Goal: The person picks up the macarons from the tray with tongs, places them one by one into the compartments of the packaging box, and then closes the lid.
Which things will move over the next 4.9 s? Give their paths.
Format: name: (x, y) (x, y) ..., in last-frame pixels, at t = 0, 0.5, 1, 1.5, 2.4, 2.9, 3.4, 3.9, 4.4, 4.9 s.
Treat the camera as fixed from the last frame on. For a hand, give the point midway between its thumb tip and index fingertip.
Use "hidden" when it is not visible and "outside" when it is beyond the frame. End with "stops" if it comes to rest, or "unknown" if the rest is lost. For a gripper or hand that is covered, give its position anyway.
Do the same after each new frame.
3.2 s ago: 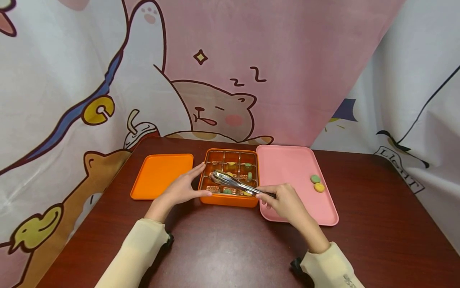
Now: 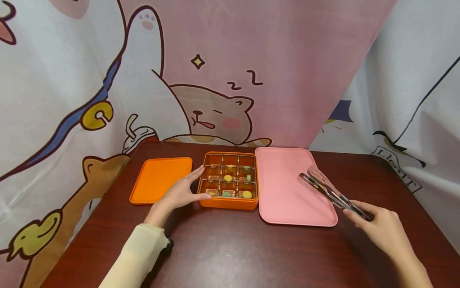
metal tongs: (333, 195) (342, 200) (342, 204) (339, 206) (330, 198) (315, 194) (295, 187) (270, 181) (251, 178) (241, 176)
yellow macaron: (318, 188) (318, 188) (318, 188) (318, 190) (307, 182) (291, 178) (271, 173) (249, 168) (230, 167) (220, 167)
right hand: (352, 207) (360, 211) (360, 213) (359, 218) (349, 211) (334, 205) (313, 199) (289, 191) (270, 187) (259, 186)

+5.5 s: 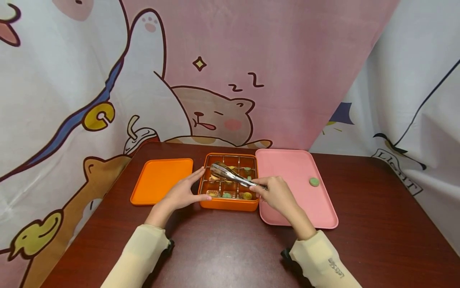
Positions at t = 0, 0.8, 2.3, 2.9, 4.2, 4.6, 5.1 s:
metal tongs: (238, 178) (258, 175) (320, 179) (332, 190) (334, 202) (335, 201) (328, 194)
right hand: (255, 186) (275, 185) (338, 192) (349, 202) (351, 211) (351, 212) (345, 206)

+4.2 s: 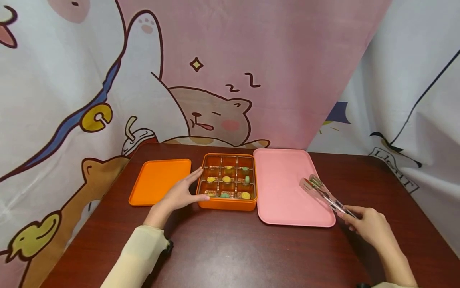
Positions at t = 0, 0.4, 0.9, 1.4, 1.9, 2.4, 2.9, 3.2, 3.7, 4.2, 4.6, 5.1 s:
metal tongs: (331, 201) (332, 199) (325, 192) (308, 183) (281, 175) (255, 167) (237, 164) (235, 165) (252, 162) (304, 169) (333, 184) (335, 196)
green macaron: (312, 182) (311, 181) (305, 174) (288, 166) (261, 159) (237, 153) (219, 152) (214, 167) stops
right hand: (348, 209) (348, 211) (342, 204) (325, 195) (296, 185) (269, 177) (251, 173) (248, 173) (268, 172) (324, 182) (353, 198) (357, 207)

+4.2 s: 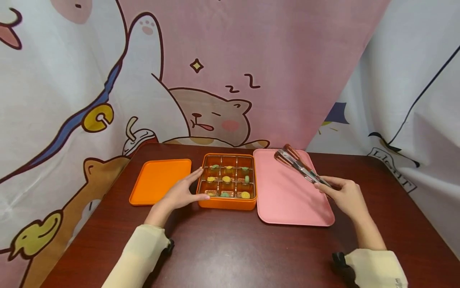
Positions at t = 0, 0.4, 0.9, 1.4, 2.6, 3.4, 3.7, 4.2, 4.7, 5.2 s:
metal tongs: (303, 169) (331, 184) (334, 196) (336, 201) (341, 204) stops
right hand: (323, 182) (351, 197) (355, 206) (356, 208) (339, 173) (233, 167) (204, 179) (182, 197) (184, 199) (197, 184)

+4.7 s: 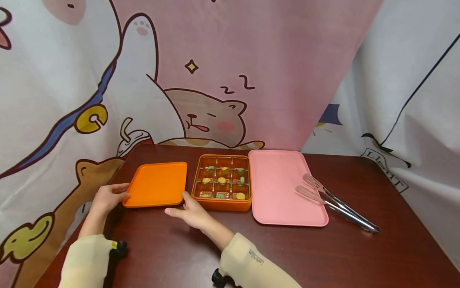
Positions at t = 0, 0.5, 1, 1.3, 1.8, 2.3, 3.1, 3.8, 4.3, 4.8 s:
orange box lid: (156, 184) (156, 174) (191, 165) (208, 158) (219, 165) (225, 171) (224, 175) stops
left hand: (133, 191) (131, 177) (164, 165) (180, 159) (193, 160) (199, 167) (201, 174) (201, 175) (199, 175) (200, 169)
right hand: (179, 200) (192, 185) (226, 175) (243, 167) (260, 162) (257, 166) (255, 176) (254, 177) (253, 175) (255, 169)

